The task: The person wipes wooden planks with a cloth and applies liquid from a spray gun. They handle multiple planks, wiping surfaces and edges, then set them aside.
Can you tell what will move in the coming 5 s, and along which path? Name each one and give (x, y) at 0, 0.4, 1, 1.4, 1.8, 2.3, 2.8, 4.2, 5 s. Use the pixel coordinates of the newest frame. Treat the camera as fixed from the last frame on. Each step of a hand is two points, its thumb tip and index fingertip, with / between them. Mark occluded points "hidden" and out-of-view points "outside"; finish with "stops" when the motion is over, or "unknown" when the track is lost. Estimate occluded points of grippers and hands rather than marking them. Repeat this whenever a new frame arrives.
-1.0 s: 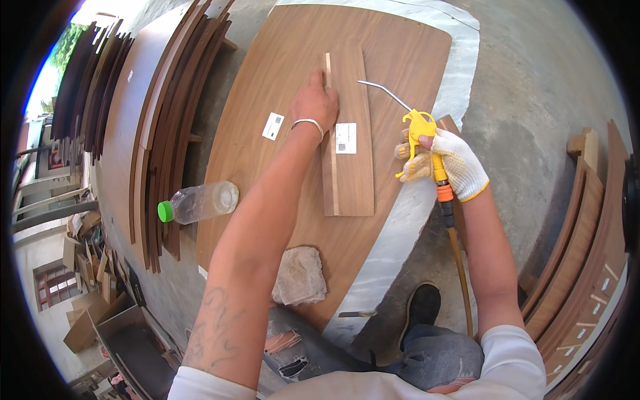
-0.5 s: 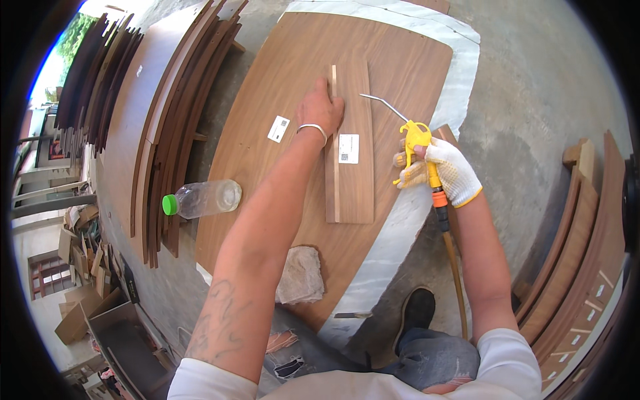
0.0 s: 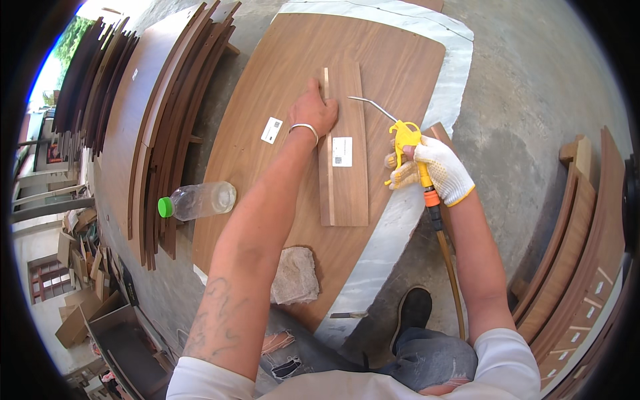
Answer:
yellow air spray gun: (409, 142) (409, 142) (407, 142) (408, 142) (406, 142) (414, 138) (411, 144) (439, 208) (472, 247)
short grooved wooden plank with label: (343, 144) (345, 150) (344, 153) (344, 153) (344, 153) (344, 153) (344, 153) (324, 157) (304, 162)
short grooved wooden plank with label: (439, 135) (439, 135) (439, 135) (439, 135) (439, 135) (439, 135) (448, 210) (369, 161) (346, 175)
left hand: (328, 100)/(316, 88) (326, 101)/(315, 90) (326, 100)/(317, 88) (323, 99)/(321, 93) (319, 112)/(310, 87) (433, 288)/(431, 271) (459, 248)/(461, 248) (370, 241)/(361, 198) (310, 215)/(311, 197)
right hand: (406, 147)/(396, 145) (405, 147)/(396, 144) (404, 147)/(394, 145) (403, 148)/(395, 145) (398, 146)/(388, 141) (417, 141)/(400, 127) (415, 146)/(397, 134) (439, 210)/(426, 204) (468, 249)/(463, 234)

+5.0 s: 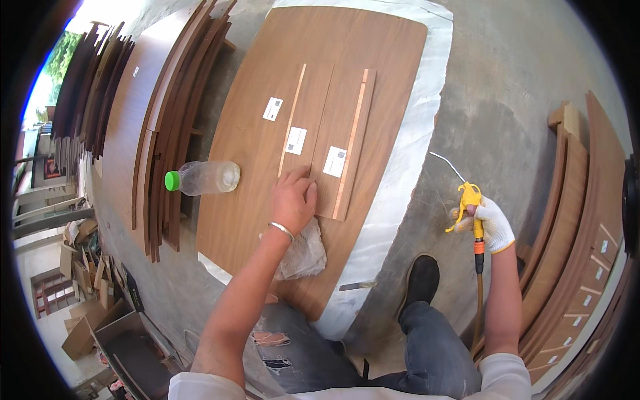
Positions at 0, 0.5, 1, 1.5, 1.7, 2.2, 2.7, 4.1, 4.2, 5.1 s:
yellow air spray gun: (472, 201) (471, 214) stops
short grooved wooden plank with label: (304, 134) (300, 140) (282, 183) stops
short grooved wooden plank with label: (344, 142) (342, 146) (320, 199) stops
folded grey-beige cloth: (300, 251) (300, 251) (295, 252) (428, 210) (490, 207) (422, 194) (417, 203) (402, 216) (402, 215) (393, 214)
left hand: (312, 186)/(313, 168) (329, 142)/(319, 122) (320, 159)/(315, 141) (303, 205)/(295, 185) (299, 204)/(290, 188) (301, 203)/(296, 179) (304, 213)/(297, 188) (309, 183)/(306, 161) (309, 183)/(307, 161) (250, 202)/(240, 194)
right hand: (469, 205)/(462, 194) (475, 218)/(477, 210) (296, 274)/(286, 263) (459, 226)/(449, 207) (508, 230)/(497, 202) (442, 196)/(431, 181) (438, 205)/(430, 188) (421, 212)/(414, 198) (422, 212)/(415, 198) (418, 221)/(408, 193)

